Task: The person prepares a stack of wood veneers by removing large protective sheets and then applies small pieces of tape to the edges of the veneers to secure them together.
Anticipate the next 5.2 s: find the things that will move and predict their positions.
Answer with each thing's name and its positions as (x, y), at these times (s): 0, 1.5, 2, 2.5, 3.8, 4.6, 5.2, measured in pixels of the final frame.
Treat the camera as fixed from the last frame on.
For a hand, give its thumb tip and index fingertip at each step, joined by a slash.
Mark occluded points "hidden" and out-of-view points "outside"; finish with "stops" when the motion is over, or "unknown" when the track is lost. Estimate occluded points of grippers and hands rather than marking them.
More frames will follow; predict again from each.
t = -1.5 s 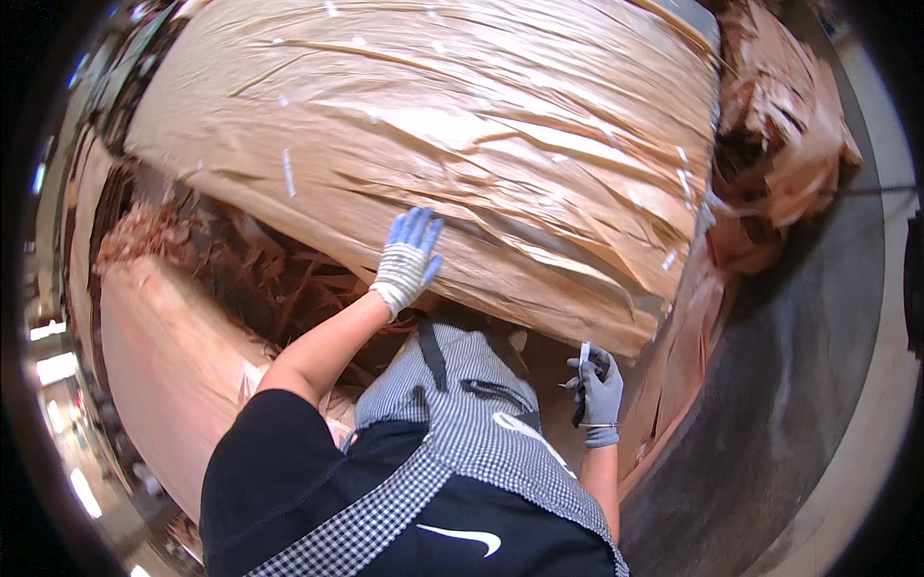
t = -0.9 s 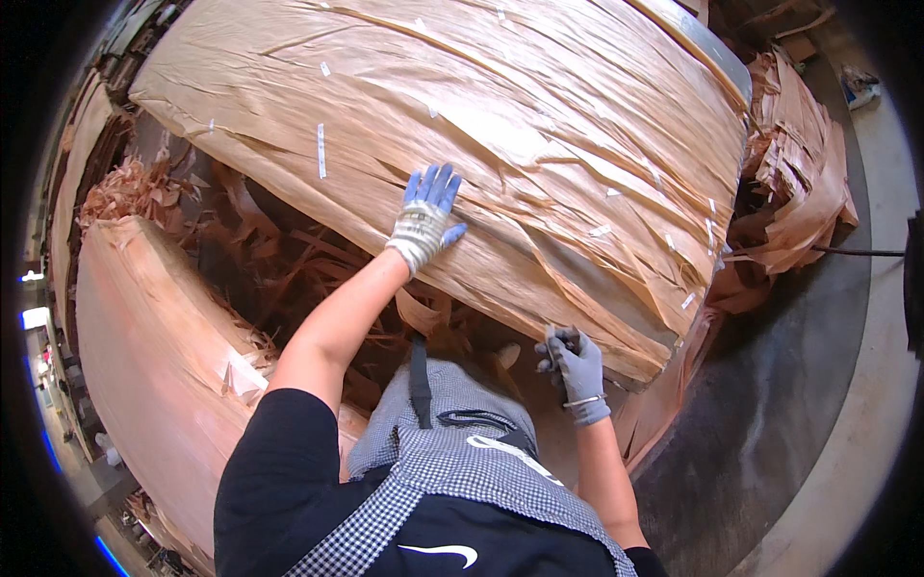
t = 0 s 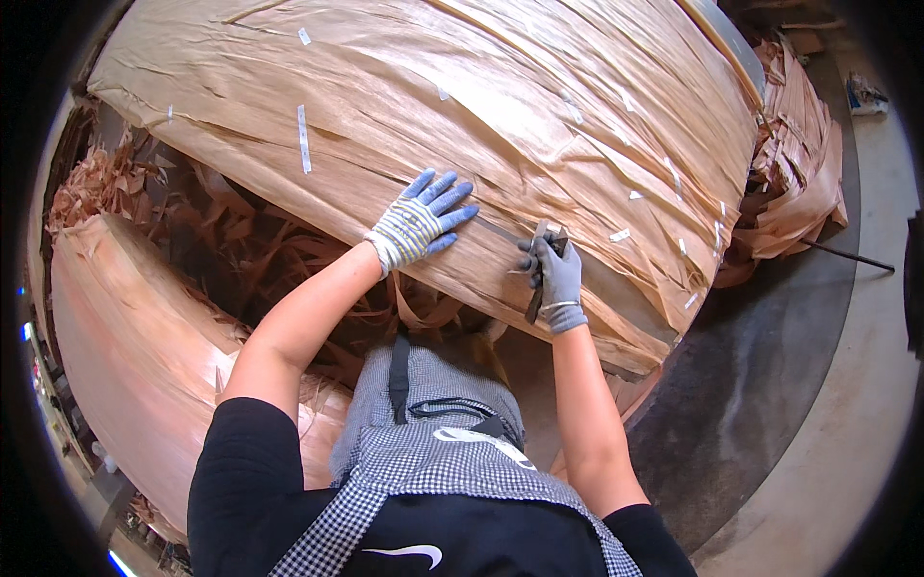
large thin wood veneer sheet: (462, 108) (462, 108) (462, 108) (462, 108) (462, 108) (462, 108) (497, 85)
long bamboo stick: hidden hidden hidden hidden (777, 38) (777, 38) (754, 12)
small black knife: (537, 296) (496, 206) (514, 256) (571, 414) (719, 375) (781, 190) (769, 128)
short white tape strip: (540, 232) (468, 192) (481, 221) (483, 247) hidden hidden hidden
left hand: (451, 237)/(475, 206) (440, 240)/(456, 199) (454, 235)/(471, 188) (483, 240)/(498, 199) (666, 302)/(676, 271) (680, 292)/(666, 274) (703, 257)/(691, 256)
right hand: (540, 233)/(536, 236) (474, 197)/(474, 207) (494, 258)/(513, 264) (563, 408)/(561, 410) (719, 373)/(717, 369) (778, 189)/(777, 189) (766, 126)/(763, 124)

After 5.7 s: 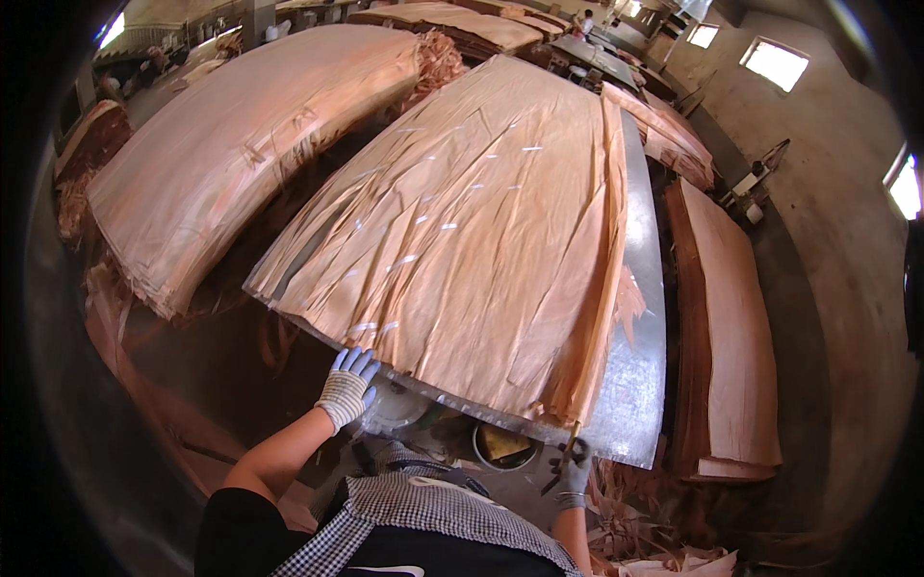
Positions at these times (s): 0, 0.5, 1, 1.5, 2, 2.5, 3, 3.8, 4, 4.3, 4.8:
large thin wood veneer sheet: (469, 216) (461, 222) (469, 227) (465, 233) (481, 210) (498, 213) (504, 214) (512, 250) (509, 248) (518, 247) (519, 228)
long bamboo stick: (614, 231) (616, 211) (613, 202) (609, 205) (634, 223) (644, 254) (646, 262) (649, 323) (646, 326) (661, 326) (658, 308)
small black knife: (557, 476) (589, 451) (592, 452) (591, 452) (597, 452) hidden hidden hidden hidden hidden hidden
left hand: (373, 391)/(376, 364) (414, 356)/(402, 327) (409, 357)/(400, 327) (404, 355)/(394, 324) (401, 355)/(393, 324) (392, 360)/(386, 329) (389, 358)/(383, 327) stops
right hand: (567, 449)/(579, 436) (600, 407)/(603, 419) (606, 410)/(607, 422) (605, 407)/(607, 421) (610, 415)/(611, 424) (609, 442)/(607, 447) (575, 438)/(572, 447) (591, 444)/(594, 446) (598, 444)/(603, 447) (616, 460)/(614, 464) (593, 484)/(589, 488)

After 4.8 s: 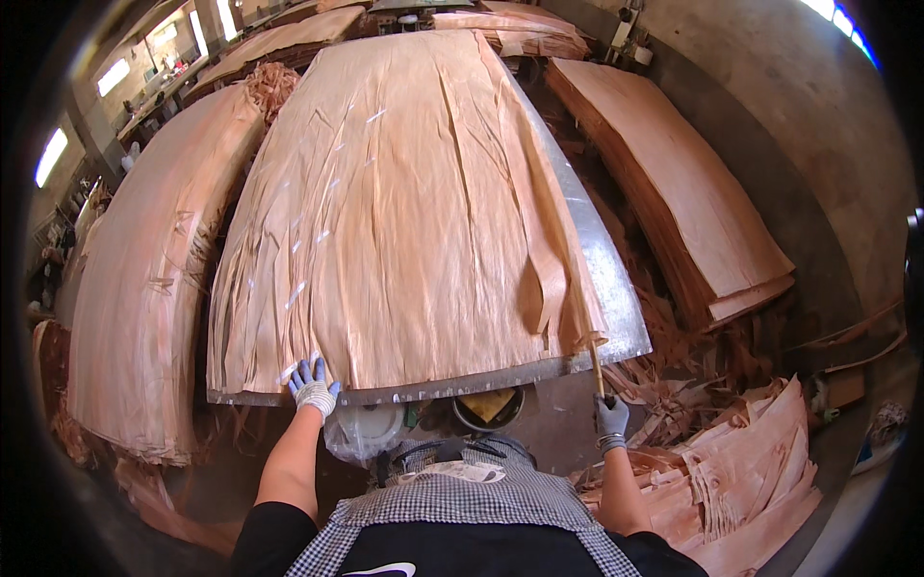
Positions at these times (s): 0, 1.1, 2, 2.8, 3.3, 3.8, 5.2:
large thin wood veneer sheet: (397, 195) (409, 220) stops
long bamboo stick: (541, 195) (618, 216) (461, 206) (391, 196) (413, 239) stops
small black knife: hidden hidden hidden (471, 354) hidden hidden (564, 433)
long white tape strip: hidden hidden hidden hidden hidden (384, 465) (535, 424)
left hand: (338, 386)/(317, 360) (334, 384)/(314, 359) (382, 417)/(373, 384) (388, 461)/(369, 439) (384, 475)/(379, 472) (419, 494)/(421, 490) (419, 466)/(417, 458)
right hand: (599, 395)/(600, 400) (663, 409)/(668, 417) (517, 385)/(516, 394) (461, 329)/(464, 337) (508, 453)/(507, 453) (440, 471)/(443, 468) (556, 428)/(553, 429)

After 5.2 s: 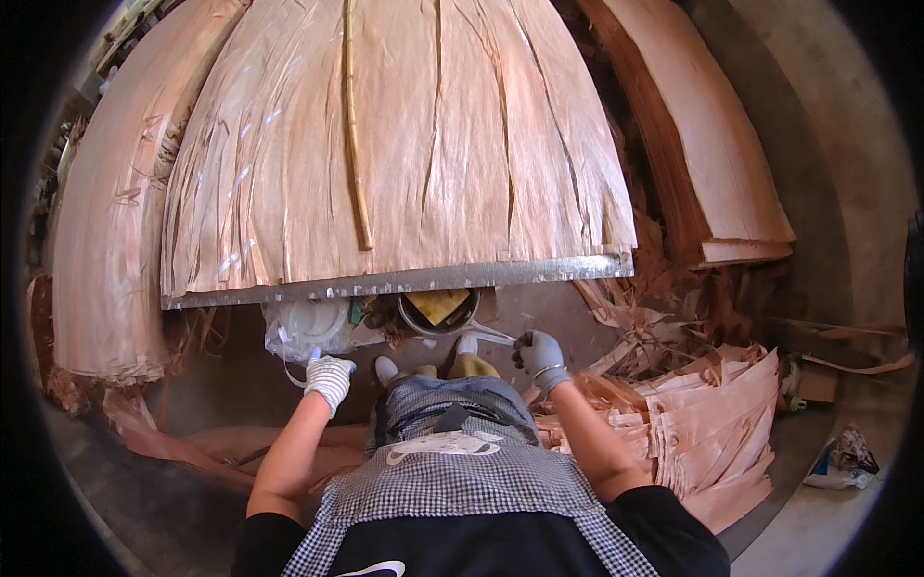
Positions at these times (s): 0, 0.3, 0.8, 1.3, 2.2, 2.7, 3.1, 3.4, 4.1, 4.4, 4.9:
small black knife: (520, 351) (484, 341) (500, 335) (455, 338) (583, 323) (653, 313) (689, 297) (702, 285) (740, 190) (702, 121) (685, 72)
long white tape strip: (488, 335) (439, 311) (456, 306) (436, 354) (665, 382) (645, 310) (685, 265) (698, 253) (696, 201) (686, 124) (652, 75)
left hand: (357, 371)/(357, 361) (463, 330)/(470, 320) (461, 321)/(479, 325) (426, 367)/(417, 369) (432, 329)/(435, 305) (643, 327)/(648, 302) (685, 271)/(675, 270) (698, 257)/(690, 258) (604, 148)/(579, 128) (590, 135)/(566, 120) (554, 43)/(535, 31)
right hand: (511, 343)/(508, 344) (471, 348)/(467, 342) (486, 337)/(481, 326) (454, 337)/(460, 336) (764, 426)/(767, 430) (650, 318)/(658, 312) (692, 265)/(687, 259) (708, 246)/(695, 238) (743, 161)/(738, 158) (695, 93)/(691, 90) (668, 47)/(666, 47)

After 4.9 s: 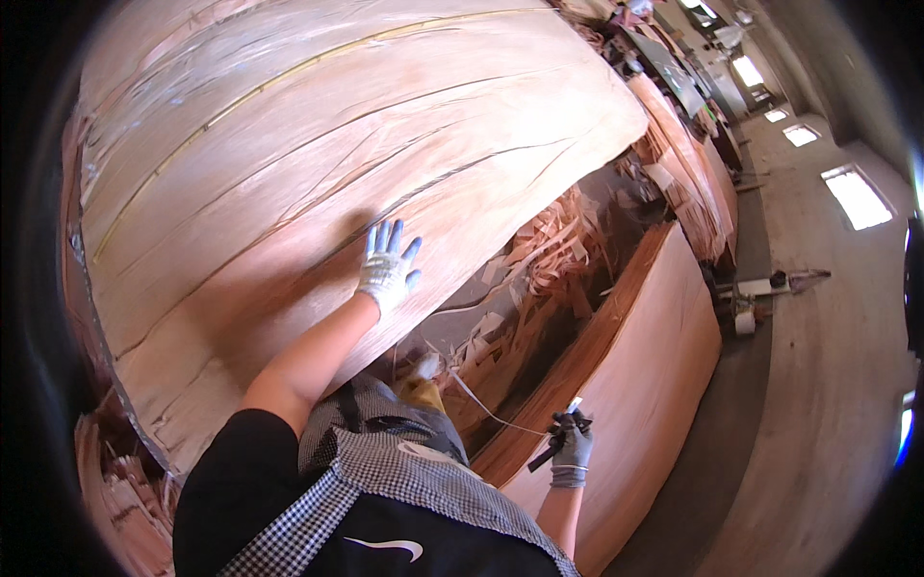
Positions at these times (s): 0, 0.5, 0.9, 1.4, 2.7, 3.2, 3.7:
small black knife: (546, 456) (582, 240) (459, 180) (454, 181) hidden (514, 141) (470, 127)
long white tape strip: (498, 418) (561, 274) (444, 183) (438, 184) (550, 193) (542, 172) (504, 164)
left hand: (416, 274)/(416, 240) (423, 223)/(422, 198) (422, 221)/(418, 204) (436, 212)/(430, 195) (533, 166)/(531, 153) (476, 168)/(460, 148) (445, 146)/(428, 129)
right hand: (569, 412)/(571, 407) (570, 241)/(567, 238) (454, 182)/(453, 185) (443, 182)/(444, 188) (533, 168)/(532, 173) (509, 144)/(508, 149) (459, 129)/(461, 141)

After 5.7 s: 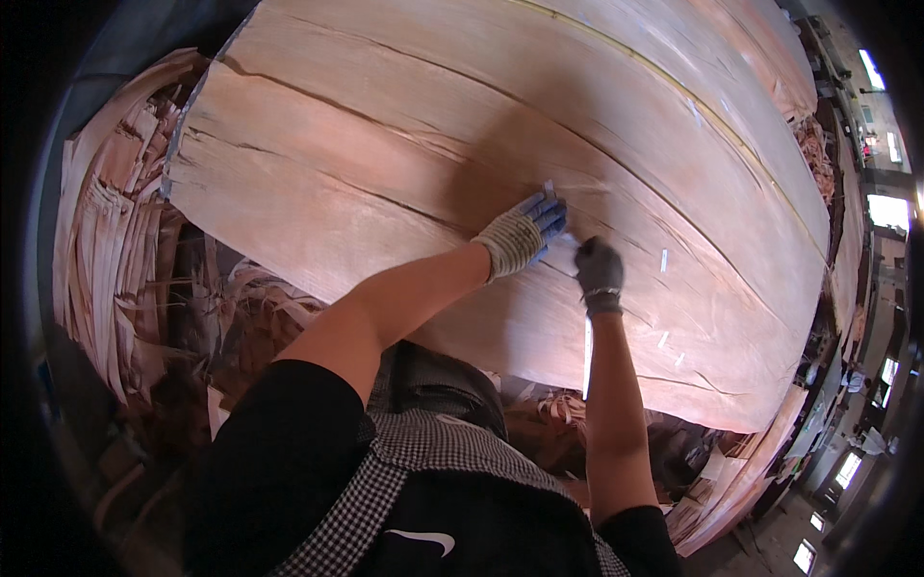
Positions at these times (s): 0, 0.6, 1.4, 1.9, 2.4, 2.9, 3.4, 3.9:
small black knife: hidden (512, 241) hidden hidden (392, 182) (396, 136) (387, 161) (377, 161)
long white tape strip: (588, 343) (512, 320) (476, 322) (357, 266) (366, 243) (373, 204) (368, 231) (353, 206)
left hand: (546, 240)/(557, 223) (456, 249)/(466, 230) (336, 183)/(334, 157) (332, 205)/(345, 176) (326, 186)/(334, 148) (319, 169)/(322, 129) (353, 165)/(371, 140) (248, 108)/(255, 83)
right hand: (576, 243)/(578, 249) (503, 243)/(499, 250) (466, 265)/(464, 266) (357, 190)/(364, 196) (380, 182)/(381, 182) (379, 134)/(380, 141) (382, 155)/(390, 164) (363, 155)/(365, 162)

